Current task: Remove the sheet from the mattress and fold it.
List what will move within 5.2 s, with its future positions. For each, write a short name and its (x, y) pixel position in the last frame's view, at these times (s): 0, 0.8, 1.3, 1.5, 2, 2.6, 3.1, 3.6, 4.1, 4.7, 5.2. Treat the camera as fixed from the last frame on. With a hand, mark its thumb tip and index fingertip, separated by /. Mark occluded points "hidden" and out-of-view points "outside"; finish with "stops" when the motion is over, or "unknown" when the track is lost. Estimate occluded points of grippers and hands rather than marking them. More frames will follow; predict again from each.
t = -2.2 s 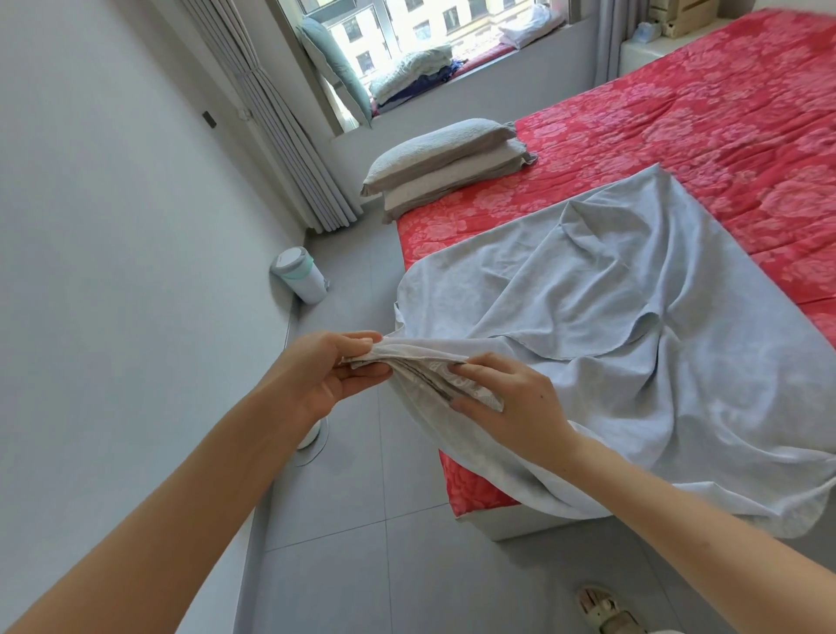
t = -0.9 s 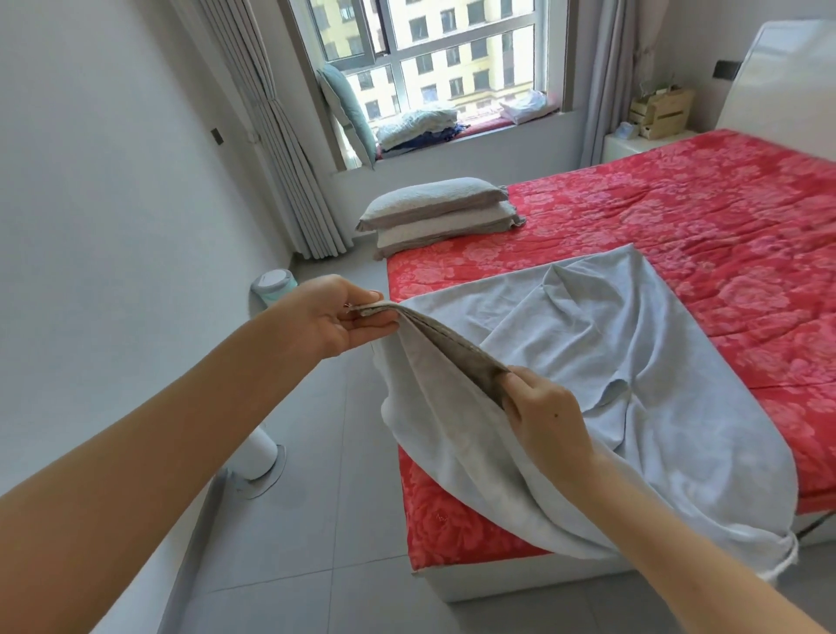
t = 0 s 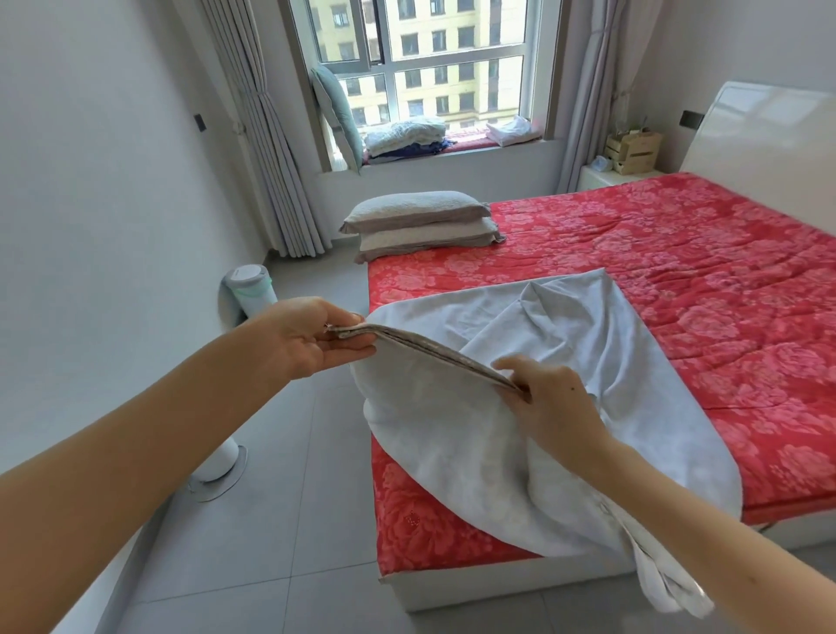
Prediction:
light grey bed sheet: (536, 412) (532, 382) (566, 328) (561, 317) (541, 326) (525, 339) (520, 340) (517, 339) (529, 339) (534, 342) (513, 237)
left hand: (355, 332)/(362, 331) (468, 300)/(459, 288) (514, 290)/(480, 283) (464, 332)/(469, 300) (462, 310)/(451, 310) (422, 360)/(438, 327) (440, 343)/(443, 325) (435, 335)/(432, 330) (435, 310)/(429, 301) (440, 305)/(433, 297) (480, 150)/(446, 161)
right hand: (499, 386)/(492, 371) (457, 336)/(474, 335) (510, 321)/(506, 310) (518, 338)/(520, 336) (487, 386)/(489, 380) (491, 372)/(488, 379) (598, 371)/(598, 367) (578, 361)/(566, 363) (510, 400)/(509, 419) (523, 424)/(525, 435) (682, 214)/(674, 210)

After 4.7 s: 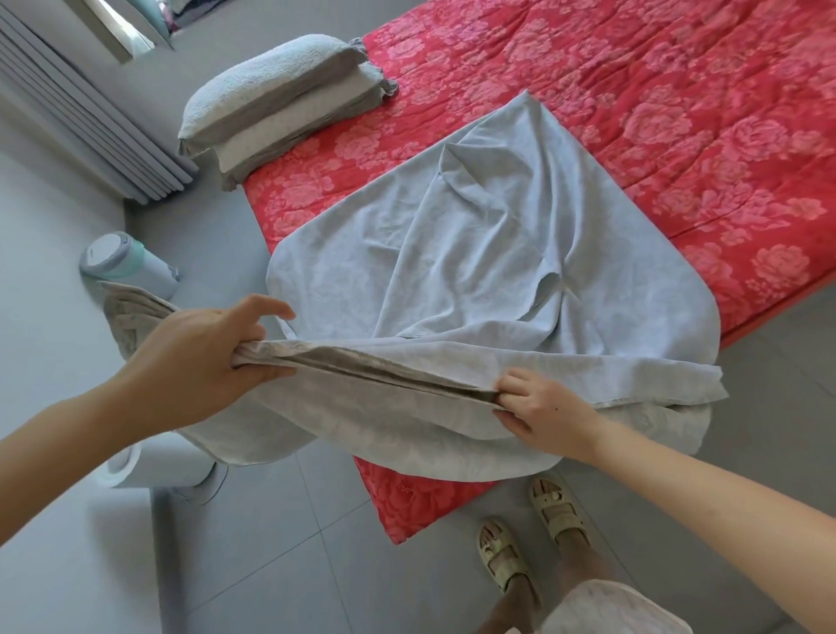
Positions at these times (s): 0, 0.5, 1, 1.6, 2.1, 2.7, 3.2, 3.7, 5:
light grey bed sheet: (477, 307) (372, 181) outside outside outside outside outside (536, 77) outside
left hand: (294, 357)/(290, 314) outside/(121, 28) unknown
right hand: (494, 404)/(499, 411) outside outside outside outside outside outside outside outside

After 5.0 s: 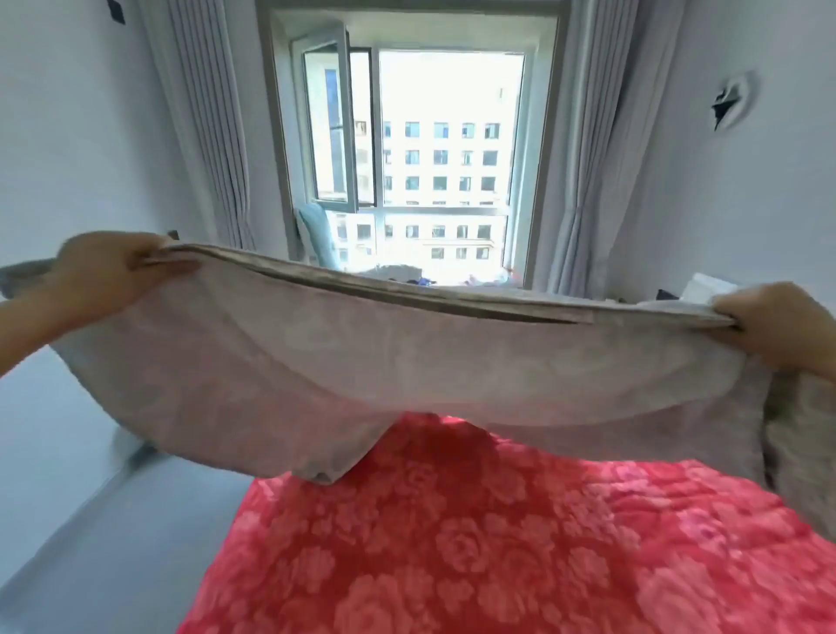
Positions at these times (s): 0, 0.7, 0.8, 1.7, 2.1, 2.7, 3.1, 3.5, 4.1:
light grey bed sheet: (418, 359) outside outside outside outside outside outside outside outside
left hand: (194, 274)/(171, 286) outside outside outside outside outside outside outside outside
right hand: (694, 311)/(734, 334) outside outside outside outside outside outside outside outside

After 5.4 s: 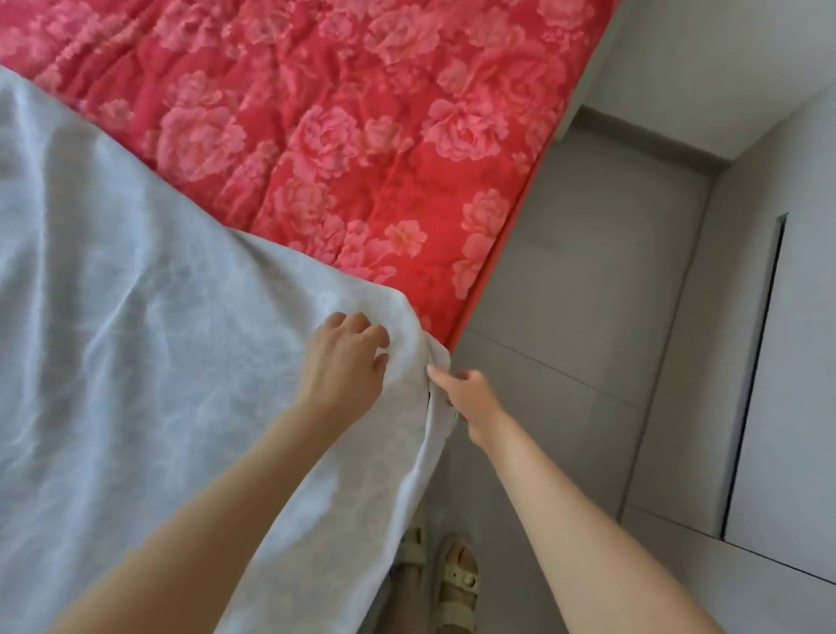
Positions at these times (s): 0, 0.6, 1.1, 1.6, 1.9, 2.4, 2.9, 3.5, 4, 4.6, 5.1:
light grey bed sheet: (170, 366) (127, 447) (113, 417) (65, 471) (79, 410) (141, 470) (180, 396) (157, 352) (196, 404) (217, 394) (204, 376)
left hand: (373, 361)/(379, 350) (351, 338)/(351, 334) (372, 347)/(343, 334) (378, 379)/(326, 367) (333, 365)/(323, 367) (427, 217)/(406, 223) (481, 129)/(458, 148) (587, 270)/(578, 268) (333, 265)/(324, 260) (400, 205)/(396, 191) (475, 352)/(459, 313)
right hand: (424, 364)/(440, 378) (387, 425)/(365, 408) (424, 351)/(412, 367) (334, 438)/(324, 418) (381, 372)/(381, 342) (504, 227)/(498, 238) (475, 247)/(477, 266) (590, 254)/(560, 265) (560, 291)/(554, 267) (582, 220)/(592, 199) (505, 351)/(494, 338)

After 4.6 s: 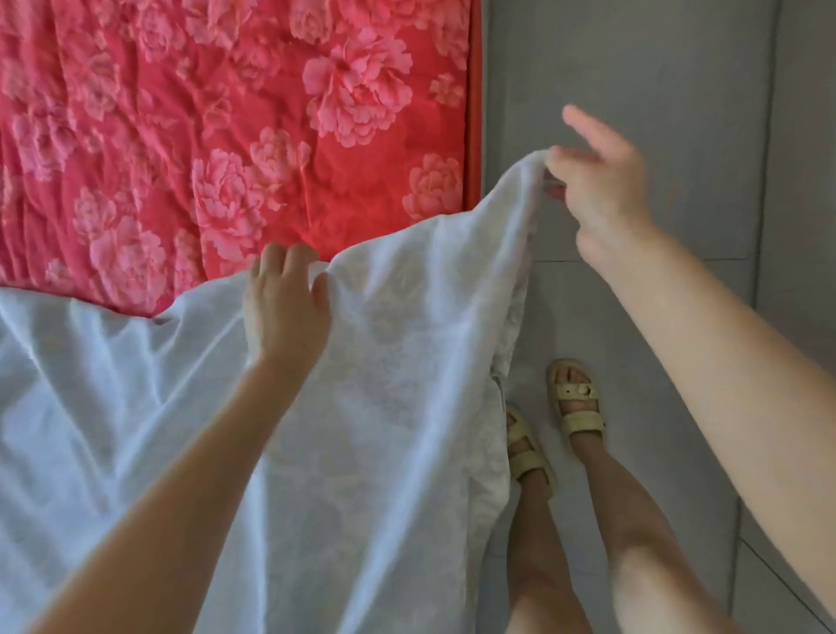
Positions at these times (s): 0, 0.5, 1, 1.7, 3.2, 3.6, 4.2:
light grey bed sheet: (300, 444) (282, 430) (274, 443) (291, 406) (285, 465) (285, 465) (320, 476)
left hand: (319, 278)/(307, 261) (490, 371)/(456, 333) (326, 299)/(332, 298) (372, 64)/(362, 132) (389, 560)/(390, 595) outside outside
right hand: (554, 165)/(559, 118) (524, 358)/(506, 343) (472, 368)/(464, 352) (495, 174)/(502, 182) (443, 414)/(442, 409) (441, 605)/(447, 599) outside

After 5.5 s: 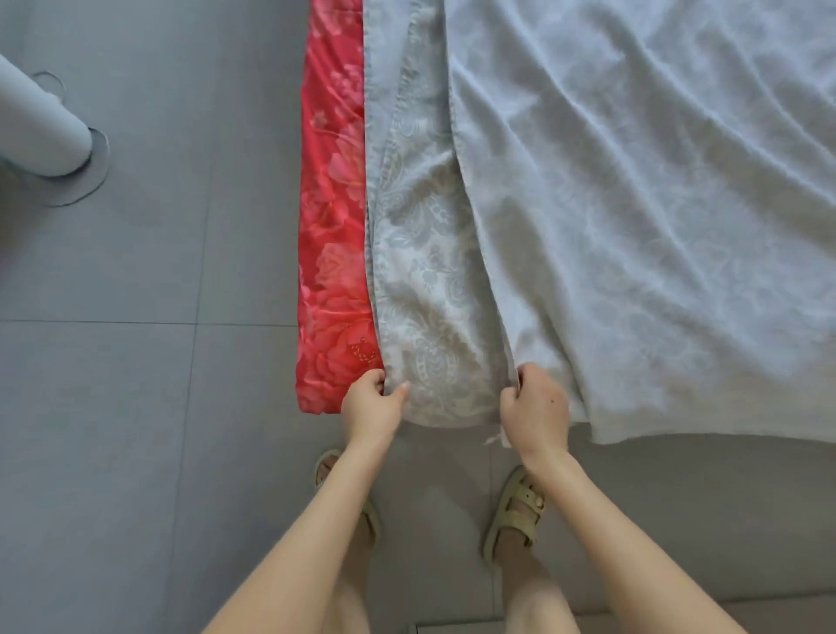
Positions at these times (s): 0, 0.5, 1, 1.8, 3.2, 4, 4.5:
light grey bed sheet: (627, 222) (612, 207) (641, 163) (641, 163) outside outside outside
left hand: (404, 378)/(397, 379) (353, 372)/(357, 375) (295, 192)/(305, 194) outside outside outside outside
right hand: (519, 392)/(513, 397) (388, 417)/(392, 406) (418, 198)/(414, 211) outside outside outside outside

